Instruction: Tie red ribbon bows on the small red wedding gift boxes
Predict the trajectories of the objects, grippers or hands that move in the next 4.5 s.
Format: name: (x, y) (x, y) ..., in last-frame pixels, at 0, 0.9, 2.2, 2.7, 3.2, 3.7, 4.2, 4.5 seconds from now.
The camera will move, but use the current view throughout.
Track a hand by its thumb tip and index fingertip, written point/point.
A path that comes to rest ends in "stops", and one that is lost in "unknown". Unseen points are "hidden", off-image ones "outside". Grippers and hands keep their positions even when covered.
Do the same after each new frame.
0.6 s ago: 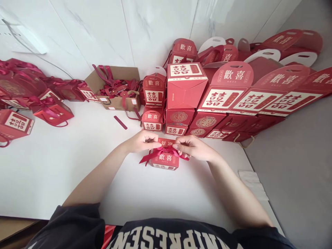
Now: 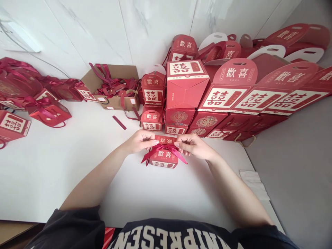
left hand: (160, 142)/(149, 147) (157, 145)/(149, 150) (149, 156)/(140, 161) (145, 157)/(144, 158) (151, 162)/(144, 164) (151, 170)/(143, 167) (151, 153)/(149, 153) (147, 147)/(144, 153)
right hand: (175, 144)/(181, 151) (179, 159)/(186, 164) (173, 144)/(178, 148) (177, 135)/(179, 139) (159, 153)/(159, 152) (161, 151)/(161, 148) (169, 144)/(172, 144) (153, 174)/(151, 170)

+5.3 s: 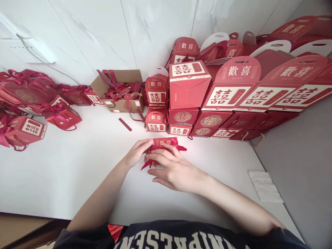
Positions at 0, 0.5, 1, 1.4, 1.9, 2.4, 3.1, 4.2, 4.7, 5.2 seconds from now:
small red gift box with ribbon bow: (164, 149) (162, 154) (164, 156) (164, 156) (166, 156) (166, 160) (166, 161) (165, 168) (58, 149) (46, 132)
left hand: (155, 141)/(153, 151) (162, 151)/(156, 152) (165, 153)/(154, 155) (165, 151)/(157, 153) (168, 156)/(156, 155) (168, 164)/(155, 157) (168, 164)/(156, 158) (163, 184)/(146, 155) (65, 151)/(28, 155) (87, 124)/(83, 120)
right hand: (156, 179)/(152, 173) (175, 173)/(167, 182) (183, 153)/(182, 153) (178, 176)/(185, 182) (174, 184)/(178, 188) (174, 157)/(176, 162) (175, 156)/(181, 162) (188, 158)/(182, 156) (186, 158)/(181, 157) (190, 160)/(181, 155)

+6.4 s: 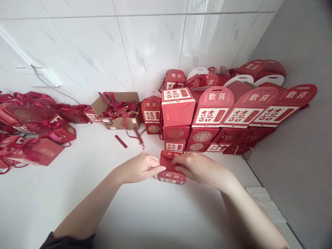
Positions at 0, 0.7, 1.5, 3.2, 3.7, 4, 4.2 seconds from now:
small red gift box with rounded flaps: (172, 168) (171, 166) (169, 160) (159, 163) stops
left hand: (165, 170)/(157, 180) (168, 185)/(170, 177) (163, 176)/(168, 159) (106, 116)/(104, 113) (112, 118)/(113, 113) unknown
right hand: (179, 167)/(179, 174) (176, 170)/(181, 176) (178, 164)/(174, 152) (184, 153)/(185, 156) (184, 151)/(182, 154) stops

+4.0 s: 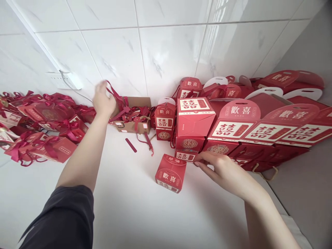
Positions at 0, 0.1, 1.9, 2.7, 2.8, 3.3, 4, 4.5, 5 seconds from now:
red satin ribbon: hidden hidden (184, 180) (186, 165) (195, 164) (197, 170) stops

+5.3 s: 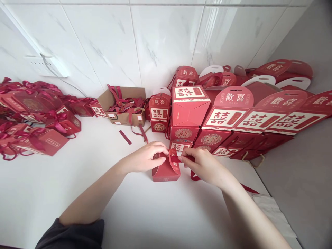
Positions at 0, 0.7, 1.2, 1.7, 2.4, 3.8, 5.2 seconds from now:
small red gift box with rounded flaps: (166, 167) (166, 168) (155, 164) (151, 164) (150, 167) (151, 166) (151, 169)
red satin ribbon: (185, 161) (167, 156) (163, 165) (162, 166) (164, 171) stops
left hand: (165, 158)/(171, 159) (163, 157)/(163, 154) (142, 154)/(139, 155) (140, 153)/(146, 148) (145, 147)/(145, 151) (141, 152)/(148, 145) (145, 153)/(150, 148)
right hand: (182, 156)/(189, 165) (174, 158)/(168, 163) (155, 139)/(152, 148) (150, 148)/(148, 155) (148, 153)/(145, 160) (149, 149)/(149, 159) (147, 154)/(148, 163)

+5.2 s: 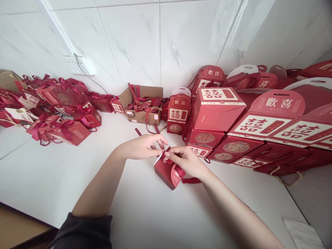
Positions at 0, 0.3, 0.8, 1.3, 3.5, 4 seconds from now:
red satin ribbon: (181, 172) (180, 171) (180, 170) (180, 169) (182, 170) (176, 160)
left hand: (163, 152)/(168, 147) (162, 154)/(167, 151) (158, 154)/(164, 149) (160, 153)/(165, 149) (165, 168)/(153, 163) (148, 157)/(141, 157)

